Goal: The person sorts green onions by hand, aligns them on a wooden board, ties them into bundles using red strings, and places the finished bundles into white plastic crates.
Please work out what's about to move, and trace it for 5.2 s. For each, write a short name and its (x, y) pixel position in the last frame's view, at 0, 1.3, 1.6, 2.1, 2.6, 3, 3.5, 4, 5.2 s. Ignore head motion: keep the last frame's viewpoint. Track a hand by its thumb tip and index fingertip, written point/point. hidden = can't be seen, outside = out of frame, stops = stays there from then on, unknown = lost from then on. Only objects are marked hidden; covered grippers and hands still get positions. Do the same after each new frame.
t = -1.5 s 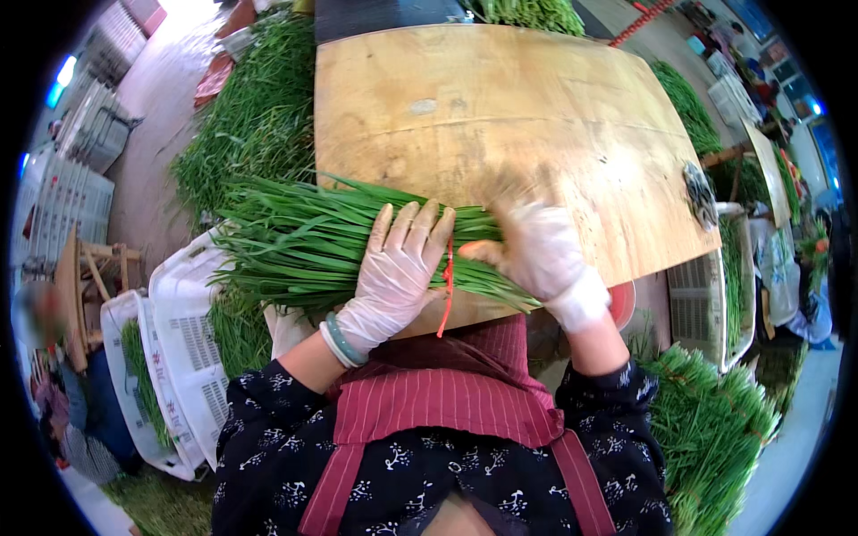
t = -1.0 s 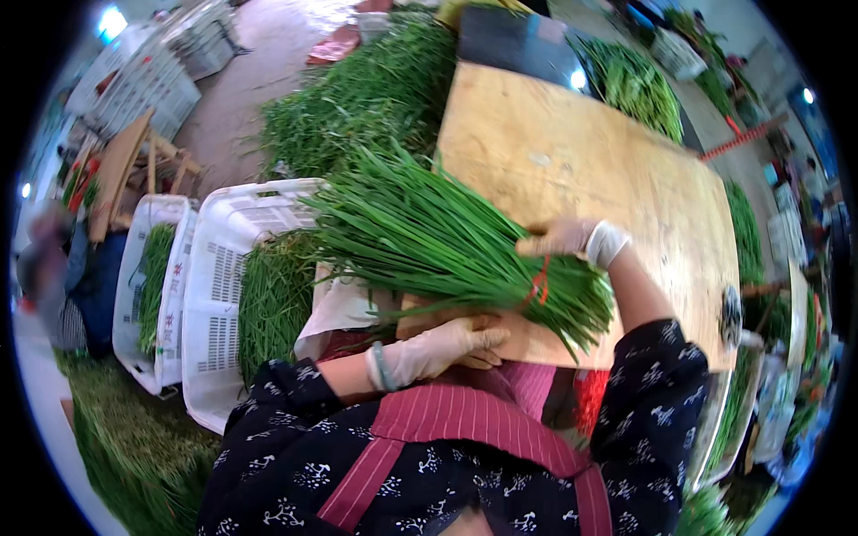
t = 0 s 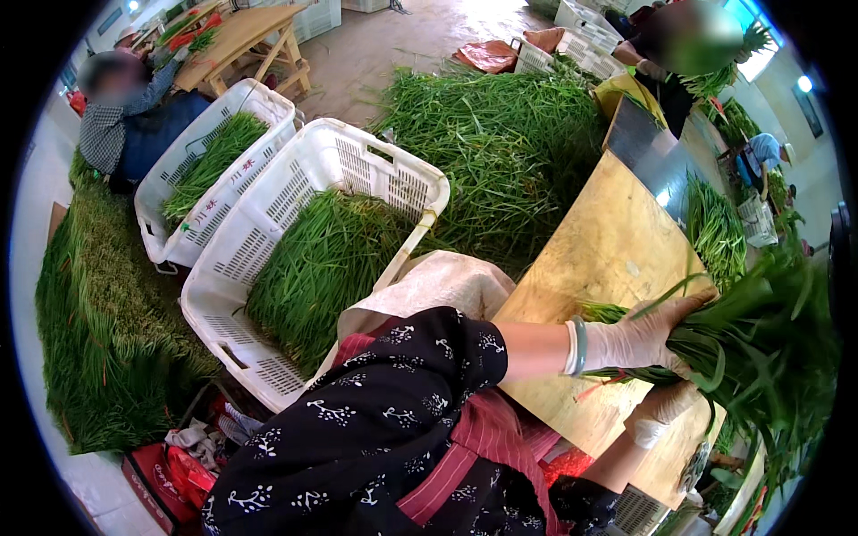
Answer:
green onion bundle tied with red string: (731, 342) (544, 274) (544, 274) (560, 268) (547, 268) (552, 274) (549, 282) (553, 270) hidden
left hand: (686, 395)/(713, 279) (611, 346)/(636, 321) (608, 346)/(629, 325) (609, 335)/(635, 300) (599, 334)/(634, 296) (591, 344)/(636, 302) (589, 315)/(629, 307) (611, 310)/(610, 293) (700, 282)/(713, 258)
right hand: (705, 372)/(707, 351) (649, 339)/(662, 321) (636, 341)/(644, 326) (620, 372)/(640, 355) (624, 366)/(639, 351) (612, 352)/(607, 347) (608, 361)/(591, 359) (568, 360)/(574, 350) unknown

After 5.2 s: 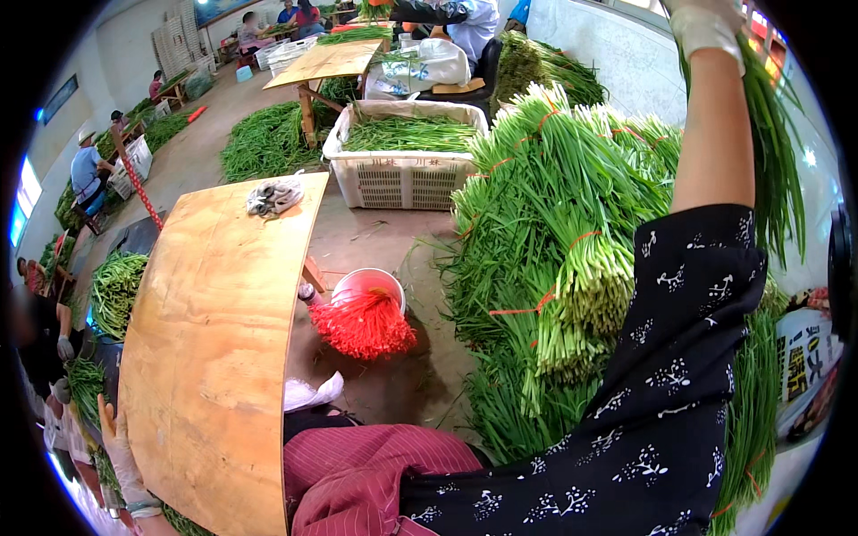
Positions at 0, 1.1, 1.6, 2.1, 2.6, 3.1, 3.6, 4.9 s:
green onion bundle tied with red string: (757, 114) (525, 204) (525, 204) (525, 204) (525, 204) hidden hidden hidden
single red string: hidden hidden hidden (290, 215) (205, 330) stops
left hand: (116, 411)/(100, 393) outside outside outside outside outside outside outside

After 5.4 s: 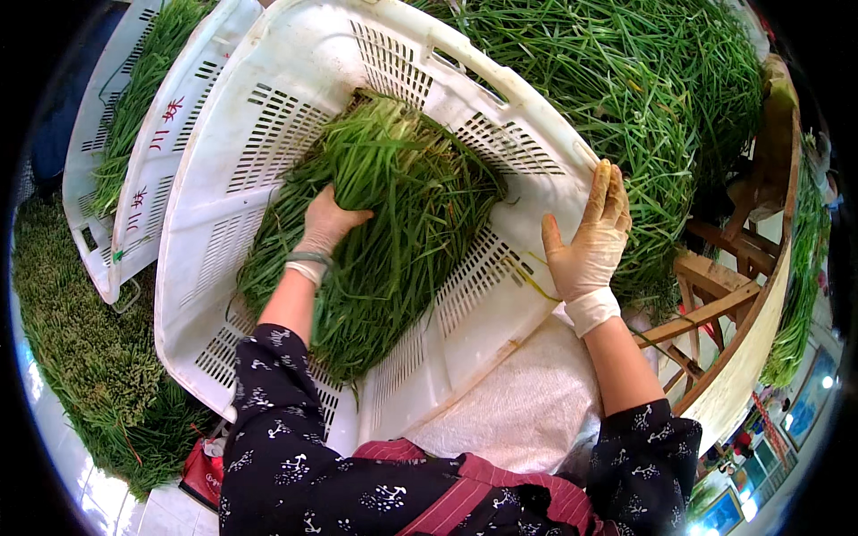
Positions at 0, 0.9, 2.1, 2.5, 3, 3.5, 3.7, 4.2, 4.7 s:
loose bunch of green onions: (351, 201) (351, 239) (383, 258) (392, 259) (368, 265) (374, 304) (397, 292) (444, 338) (610, 322)
left hand: (365, 213)/(341, 188) (366, 283)/(299, 228) (345, 165)/(333, 146) (369, 170)/(360, 164) (332, 201)/(344, 173) (373, 181)/(331, 157) (378, 190)/(353, 170) (422, 239)/(407, 223) (340, 262)/(323, 241)
right hand: (552, 217)/(606, 163) (422, 142)/(351, 168) (398, 209)/(401, 193) (398, 213)/(402, 196) (356, 244)/(359, 201) (418, 315)/(419, 260) (463, 288)/(466, 236) (534, 340)/(537, 272) (809, 367)/(807, 304)

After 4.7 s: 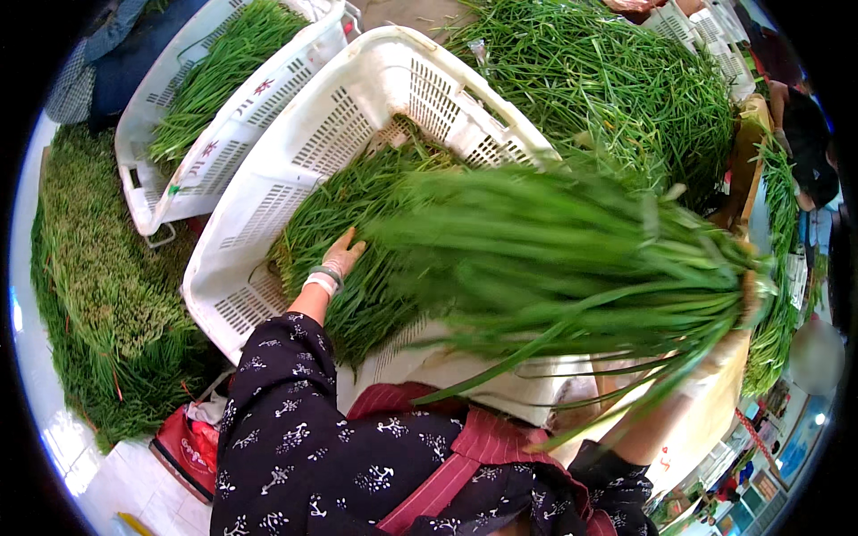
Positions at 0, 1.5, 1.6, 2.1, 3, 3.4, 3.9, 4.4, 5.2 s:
loose bunch of green onions: (576, 261) (685, 345) (686, 342) (745, 424) (740, 463) (734, 455) (732, 472) (736, 450) (785, 300)
left hand: (365, 244)/(352, 227) (702, 302)/(686, 297) (702, 302)/(686, 297) (733, 436)/(755, 415) (731, 489)/(754, 464) (763, 473)/(772, 459) (742, 496)/(752, 482) (780, 451)/(780, 433) unknown
right hand: (751, 276)/(739, 238) (718, 369)/(697, 358) (717, 357)/(697, 344) (719, 450)/(762, 399) (724, 462)/(748, 432) (726, 454)/(761, 415) (716, 472)/(749, 442) (648, 439)/(682, 427) (693, 466)/(766, 425)

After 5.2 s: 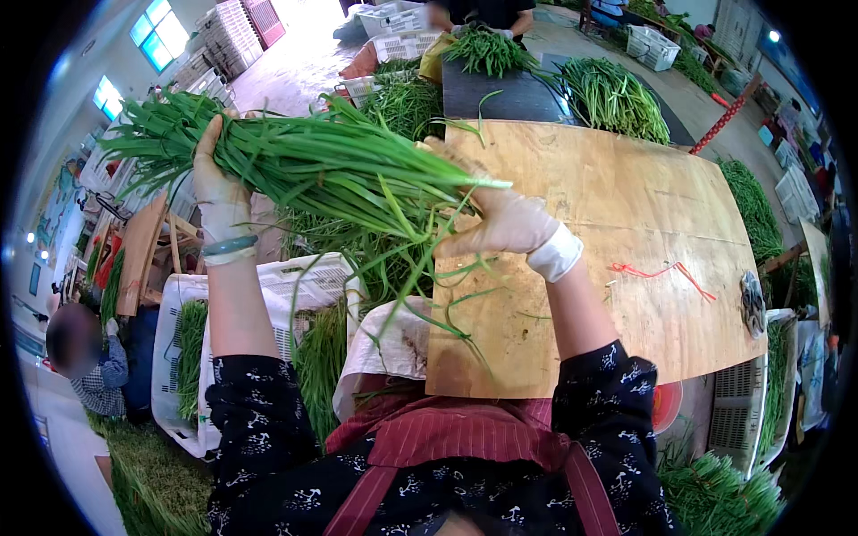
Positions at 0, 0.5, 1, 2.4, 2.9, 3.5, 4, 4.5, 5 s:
loose bunch of green onions: (315, 163) (327, 177) (287, 198) (260, 243) (258, 255) (258, 268) (272, 274) (265, 282) (271, 278)
handful of wilted onion leaves: hidden (339, 322) (494, 288) (357, 199) (453, 230) (386, 114) hidden hidden hidden
left hand: (213, 121)/(229, 114) (222, 129)/(235, 125) (180, 160)/(195, 145) (160, 215)/(163, 197) (148, 247)/(145, 223) (153, 257)/(150, 232) (165, 255)/(167, 229) (159, 274)/(156, 249) (168, 266)/(167, 251)
right hand: (434, 251)/(426, 148) (374, 306)/(367, 301) (500, 296)/(511, 259) (331, 208)/(330, 192) (455, 183)/(448, 216) (404, 147)/(416, 125) (338, 241)/(338, 247) (559, 167)/(547, 173) (341, 219)/(340, 214)

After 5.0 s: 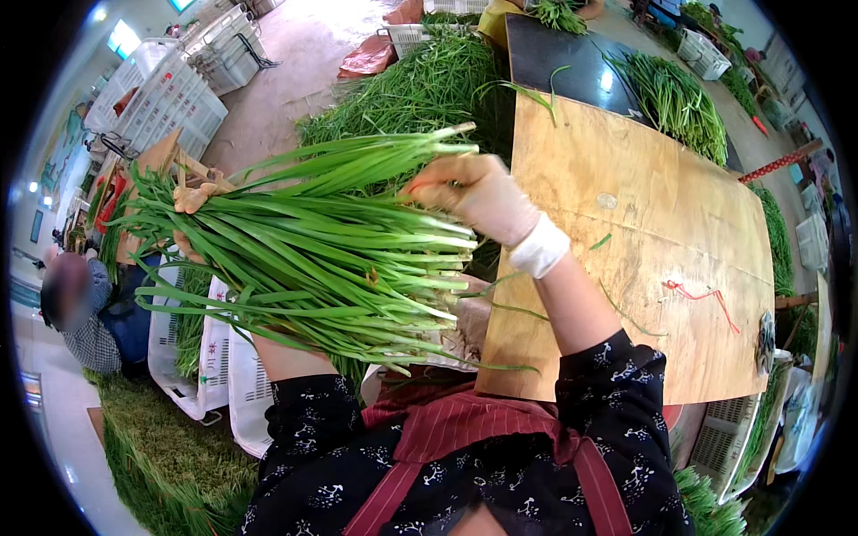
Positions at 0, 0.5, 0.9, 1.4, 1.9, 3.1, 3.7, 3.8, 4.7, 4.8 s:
loose bunch of green onions: (308, 248) (309, 252) (331, 234) (326, 225) (319, 248) (309, 235) (298, 258) stops
left hand: (175, 230)/(174, 210) (188, 228)/(189, 212) (207, 240)/(217, 216) (202, 253)/(205, 235) (192, 260)/(196, 248) (178, 264)/(182, 246) (168, 282)/(170, 265) (170, 280)/(170, 263) (179, 275)/(183, 265) (179, 259)/(181, 257)
right hand: (421, 191)/(416, 183) (431, 227)/(410, 195) (460, 114)/(439, 132) (448, 224)/(427, 192) (558, 205)/(521, 200) (579, 126)/(556, 150) (429, 306)/(393, 262) (436, 314)/(415, 281) (614, 153)/(596, 154) (532, 177)/(512, 157)

